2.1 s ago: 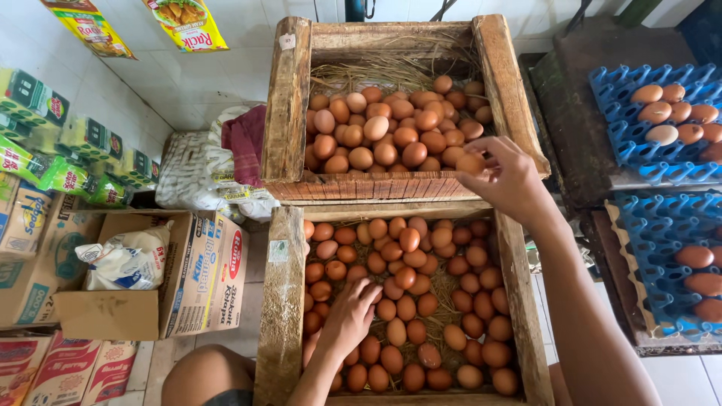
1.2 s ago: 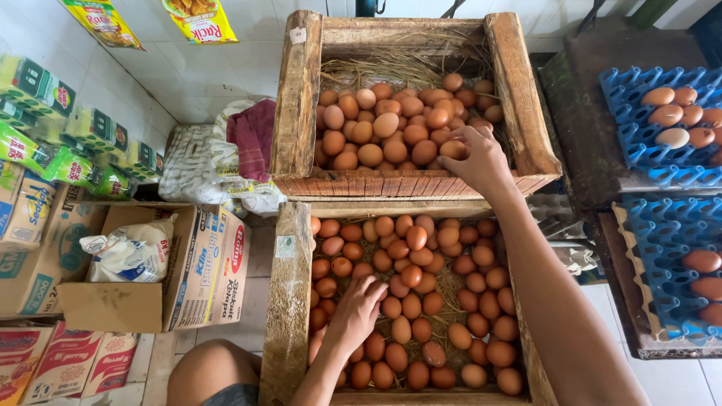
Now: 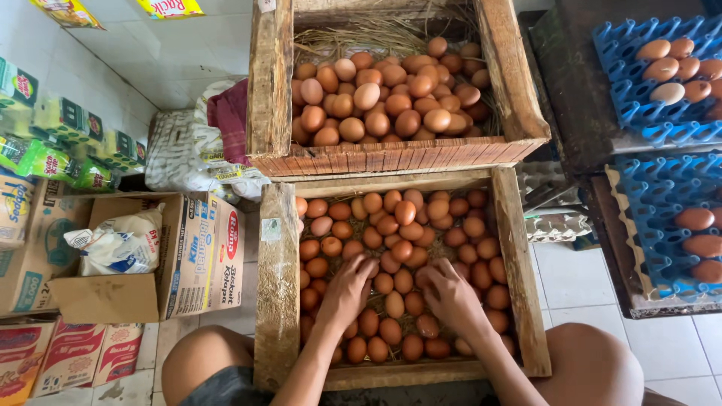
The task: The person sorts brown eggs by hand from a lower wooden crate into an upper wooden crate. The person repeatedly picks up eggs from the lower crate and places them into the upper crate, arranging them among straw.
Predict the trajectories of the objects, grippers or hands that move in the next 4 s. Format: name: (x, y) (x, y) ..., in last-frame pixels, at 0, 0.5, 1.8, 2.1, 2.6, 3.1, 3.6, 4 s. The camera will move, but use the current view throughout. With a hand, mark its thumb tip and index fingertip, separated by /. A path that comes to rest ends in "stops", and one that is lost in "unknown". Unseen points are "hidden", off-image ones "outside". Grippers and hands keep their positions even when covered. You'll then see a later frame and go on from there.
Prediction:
pale brown egg: hidden hidden (336, 73) (350, 66) stops
brown egg: (423, 277) (424, 278) (437, 273) (440, 271) (441, 270) (440, 271) (442, 271) (444, 264)
left hand: (368, 282)/(380, 263) (365, 281)/(378, 260) (334, 84)/(338, 63) (343, 78)/(351, 60) (345, 85)/(351, 71) (343, 89)/(339, 74) (341, 88)/(341, 76) (368, 210)/(374, 200)
right hand: (425, 293)/(420, 276) (431, 295)/(415, 274) (426, 280)/(434, 265) (428, 280)/(434, 263) (428, 279)/(435, 261) (428, 279)/(436, 261) (429, 277)/(437, 262) (440, 269)/(434, 258)

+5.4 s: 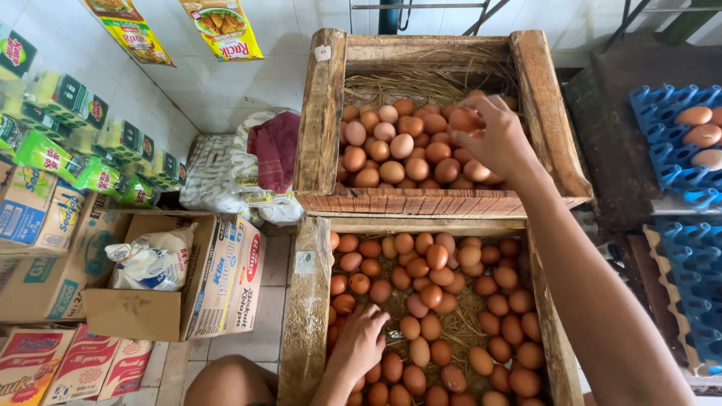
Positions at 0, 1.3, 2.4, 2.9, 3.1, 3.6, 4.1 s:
brown egg: (464, 120) (432, 122) stops
brown egg: hidden hidden hidden hidden (376, 332) (386, 288) (407, 124)
left hand: (379, 335)/(387, 320) (377, 336)/(387, 320) (374, 343)/(383, 330) (374, 342)/(384, 328) (380, 338)/(391, 319) (392, 300)/(398, 277) (409, 131)/(417, 118)
right hand: (454, 136)/(460, 110) (430, 133)/(429, 110) (479, 275)/(473, 267) (429, 317)/(424, 293) (428, 314)/(423, 294) (429, 314)/(423, 292) (426, 309)/(419, 289)

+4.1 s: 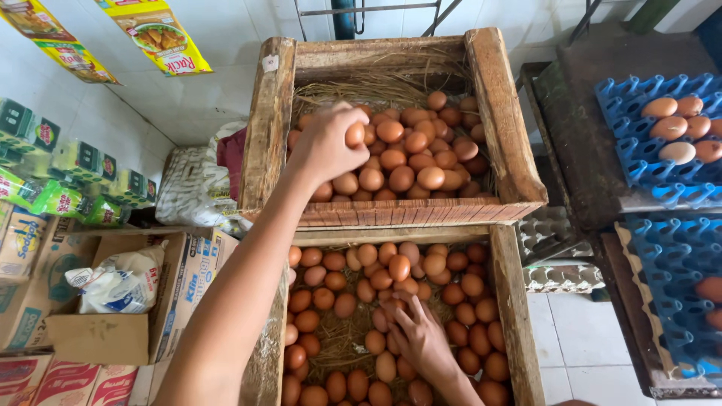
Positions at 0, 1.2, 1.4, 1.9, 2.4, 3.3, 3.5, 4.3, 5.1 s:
brown egg: (354, 134) hidden hidden (361, 115) stops
reddish brown egg: (394, 308) (398, 304) (397, 305) (398, 304) (396, 308) (432, 302) (442, 292) (434, 171) (445, 139)
left hand: (356, 141)/(363, 128) (373, 108)/(373, 110) (385, 97)/(384, 88) (400, 165)/(403, 157) (356, 341)/(362, 330) (349, 337)/(353, 324) stops
right hand: (390, 324)/(382, 304) (395, 324)/(384, 304) (400, 336)/(385, 303) (392, 325)/(384, 303) (393, 327)/(385, 307) (424, 315)/(425, 290) (435, 304)/(438, 281) (424, 181)/(429, 155) (440, 152)/(440, 126)

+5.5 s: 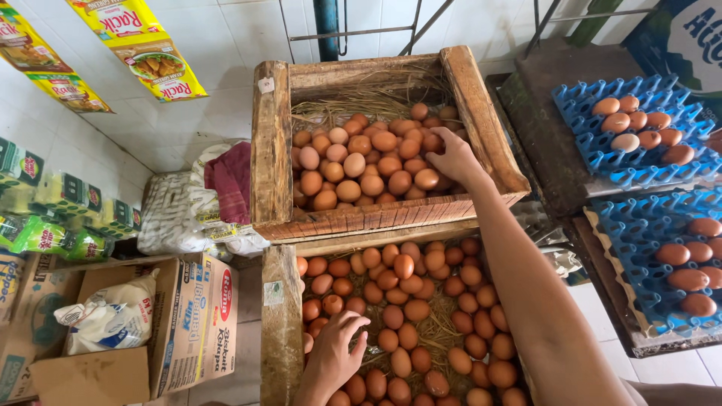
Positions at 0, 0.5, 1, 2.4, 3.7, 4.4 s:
pinkish egg: (355, 306) (355, 306) (355, 306) (356, 307) (384, 227) (374, 152)
left hand: (365, 333)/(370, 321) (365, 333)/(369, 321) (365, 333)/(369, 322) (358, 334)/(364, 305) (387, 238)/(393, 216) (372, 163)/(381, 153)
right hand: (429, 157)/(432, 129) (433, 151)/(441, 132) (440, 150)/(443, 133) (419, 331)/(412, 316) (422, 330)/(410, 315) (423, 323)/(410, 309)

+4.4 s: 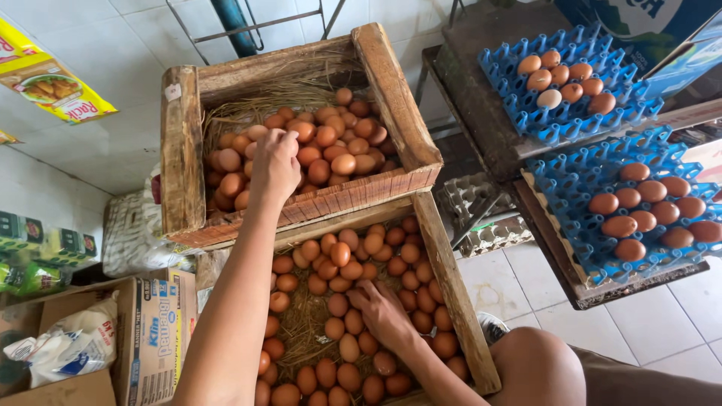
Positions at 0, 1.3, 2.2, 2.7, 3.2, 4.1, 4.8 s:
left hand: (287, 155)/(295, 144) (480, 319)/(496, 277) unknown
right hand: (363, 307)/(349, 295) (571, 180)/(602, 166) (537, 220)/(559, 200) (522, 239)/(527, 228) (466, 246)/(464, 220) (515, 248)/(513, 241) (507, 257)/(503, 250)

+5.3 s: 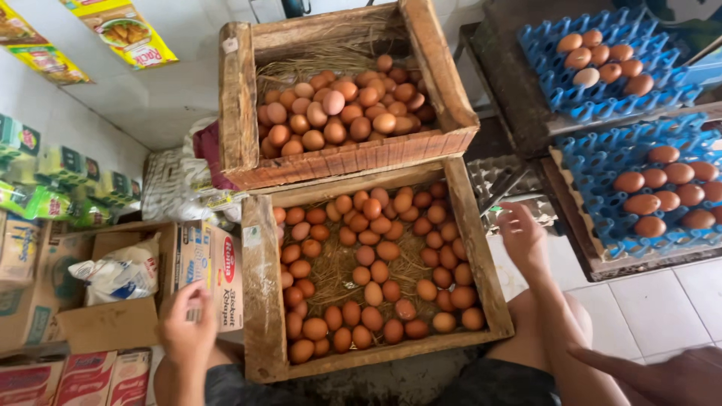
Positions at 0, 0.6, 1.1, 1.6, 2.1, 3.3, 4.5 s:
light brown egg: (361, 275) (361, 273) (357, 274) (306, 158) (292, 125) stops
brown egg: (387, 250) (385, 252) (383, 253) (380, 249) (382, 245) (384, 221) (390, 88)
left hand: (205, 291)/(206, 283) (365, 286)/(362, 260) (364, 283)/(361, 261) (314, 170)/(316, 148) (292, 136)/(296, 119) (329, 253)/(329, 236) (343, 283)/(345, 278)
right hand: (502, 222)/(501, 209) (390, 266)/(376, 252) (390, 267)/(379, 252) (381, 264)/(373, 241) (379, 257)/(375, 234) (380, 232)/(377, 208) (390, 102)/(387, 82)

